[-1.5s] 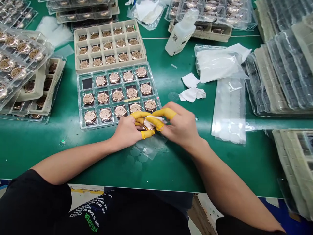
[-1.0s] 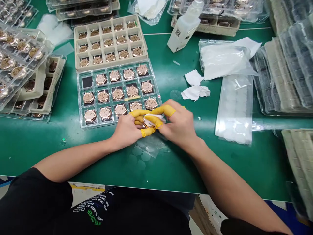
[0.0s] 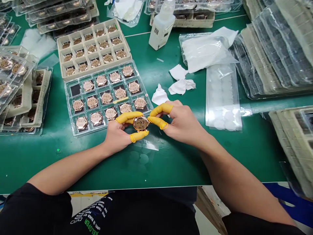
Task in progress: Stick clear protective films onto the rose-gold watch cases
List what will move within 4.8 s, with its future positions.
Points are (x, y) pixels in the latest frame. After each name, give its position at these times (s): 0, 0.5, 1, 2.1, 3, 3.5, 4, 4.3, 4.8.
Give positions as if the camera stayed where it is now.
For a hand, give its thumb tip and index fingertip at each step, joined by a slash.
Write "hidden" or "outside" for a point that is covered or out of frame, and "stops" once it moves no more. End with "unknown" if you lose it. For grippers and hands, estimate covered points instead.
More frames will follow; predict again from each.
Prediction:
small clear bag of round films: (144, 148) (149, 140) (144, 151) (143, 151) (144, 148) (146, 146) stops
right hand: (152, 119)/(151, 119) (156, 111)/(157, 110) (144, 123)/(146, 122) (146, 123)/(147, 123) (156, 111)/(163, 116) (135, 126)/(142, 125) (142, 120)/(144, 120) (139, 122)/(144, 122) (140, 123)/(143, 123)

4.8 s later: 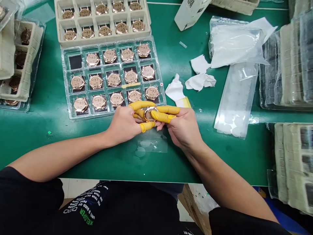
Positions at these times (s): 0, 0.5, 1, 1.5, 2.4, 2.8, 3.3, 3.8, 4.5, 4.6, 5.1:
rose-gold watch case: (151, 114) (151, 115) (141, 72) (76, 66) hidden hidden hidden hidden hidden hidden hidden
clear plastic tray of watch cases: (113, 79) (113, 79) (113, 79) (113, 79) outside outside outside hidden hidden hidden outside
small clear bag of round films: (152, 140) (151, 141) (145, 145) (146, 143) (147, 144) (151, 143) (154, 139) (156, 136) (157, 105) (156, 98) (155, 107)
left hand: (156, 127)/(155, 107) (155, 126)/(156, 107) (158, 128)/(157, 106) (154, 127)/(158, 115) (154, 129)/(156, 119) (155, 126)/(156, 117) (152, 126)/(156, 117) (148, 123)/(152, 119) (149, 102)/(144, 99) (148, 97)/(144, 88) (144, 98)/(146, 91)
right hand: (151, 115)/(153, 115) (150, 115)/(153, 104) (139, 67)/(141, 67) (97, 38)/(103, 38) outside outside outside unknown

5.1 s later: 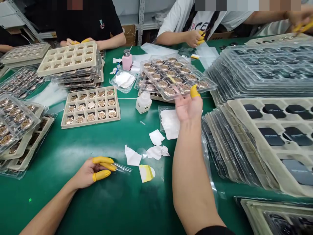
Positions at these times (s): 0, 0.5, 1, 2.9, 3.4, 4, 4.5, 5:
clear plastic tray of watch cases: (177, 76) (174, 79) (173, 78) hidden (289, 61) (197, 72) (172, 79) (169, 86)
small clear bag of round films: (119, 179) (114, 184) (113, 186) (107, 191) (107, 187) (107, 188) (108, 188) (109, 192)
left hand: (110, 171)/(113, 164) (109, 174)/(113, 167) (112, 179)/(114, 166) (112, 172)/(118, 174) (110, 168)/(116, 171) (111, 170)/(116, 172) (112, 170)/(117, 172) (116, 179)/(119, 176)
right hand: (188, 87)/(190, 88) (184, 99)/(184, 95) (186, 98)/(188, 93) unknown

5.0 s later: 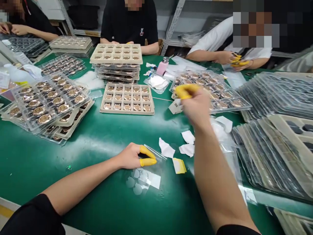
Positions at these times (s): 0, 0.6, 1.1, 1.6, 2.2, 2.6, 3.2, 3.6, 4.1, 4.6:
beige tray of watch cases: (128, 99) (126, 102) (127, 105) (128, 117) (128, 124) stops
rose-gold watch case: (147, 108) (147, 108) (147, 108) (149, 133) (161, 145) (156, 168) (152, 159) stops
small white wiping cloth: (166, 149) (166, 149) (166, 149) (166, 149) (166, 149) (166, 149) (180, 132) (189, 120) (187, 95) (198, 93)
small clear bag of round films: (145, 174) (141, 176) (142, 178) (144, 178) (144, 186) (147, 183) (146, 179) (141, 178) stops
left hand: (154, 162)/(155, 161) (153, 163)/(155, 162) (153, 163)/(156, 163) (155, 170)/(154, 169) (156, 170)/(156, 167) (153, 175)/(153, 156) (155, 169)/(153, 150) (152, 167)/(153, 149) (153, 174)/(157, 154) (154, 169)/(155, 151)
right hand: (181, 92)/(178, 88) (148, 116)/(148, 113) (148, 120)/(149, 117) (149, 134)/(148, 129) (157, 145)/(162, 142) (149, 171)/(157, 157) (165, 149)/(164, 149) (190, 118)/(188, 116) (191, 96)/(190, 92) (193, 95)/(191, 94)

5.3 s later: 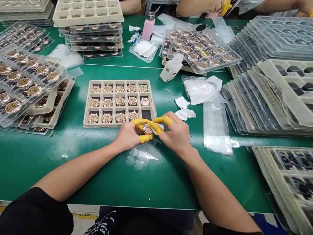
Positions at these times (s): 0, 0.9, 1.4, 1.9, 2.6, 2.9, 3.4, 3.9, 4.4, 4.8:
small white wiping cloth: (156, 127) (166, 116) stops
yellow and white card: (177, 129) (177, 129) (177, 129) (177, 129) (177, 129) (177, 129) (177, 129) (177, 129) (178, 126) (156, 134)
small clear bag of round films: (142, 154) (144, 154) (149, 154) (149, 154) (145, 157) (146, 157) (146, 157) (146, 156) (147, 155) (144, 158)
right hand: (152, 127)/(152, 127) (163, 122)/(163, 115) (163, 131)/(159, 128) (165, 129)/(163, 131) (157, 135)/(155, 133) (157, 134)/(156, 132) (154, 134)/(154, 133) (155, 131)/(156, 131) (179, 135)/(185, 132) (154, 135)/(159, 139)

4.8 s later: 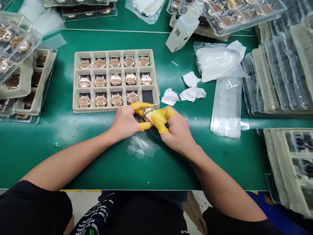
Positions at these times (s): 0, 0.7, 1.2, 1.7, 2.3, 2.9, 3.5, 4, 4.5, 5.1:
rose-gold watch case: (148, 115) (148, 112) (166, 95) (158, 95) (148, 95) stops
rose-gold watch case: (133, 98) (133, 98) (133, 98) (132, 98) (153, 118) (151, 115) stops
small white wiping cloth: (170, 97) (170, 97) (170, 97) (170, 97) (170, 97) (170, 97) (177, 100) (160, 121) (168, 114) (167, 121)
yellow and white card: (157, 117) (180, 111) (174, 99) (174, 99) (174, 99) (175, 98) (173, 116) hidden hidden hidden
left hand: (152, 125)/(154, 107) (153, 123)/(151, 104) (154, 125)/(154, 105) (157, 136)/(156, 126) (157, 130)/(155, 107) (153, 126)/(153, 108) stops
right hand: (154, 119)/(160, 123) (170, 110)/(170, 114) (158, 97)/(162, 91) (141, 99)/(137, 96) (151, 120)/(160, 110) (174, 103)/(177, 95) (171, 100)/(171, 97) (154, 116)/(149, 115) (156, 113)/(156, 112) (153, 116)/(152, 115)

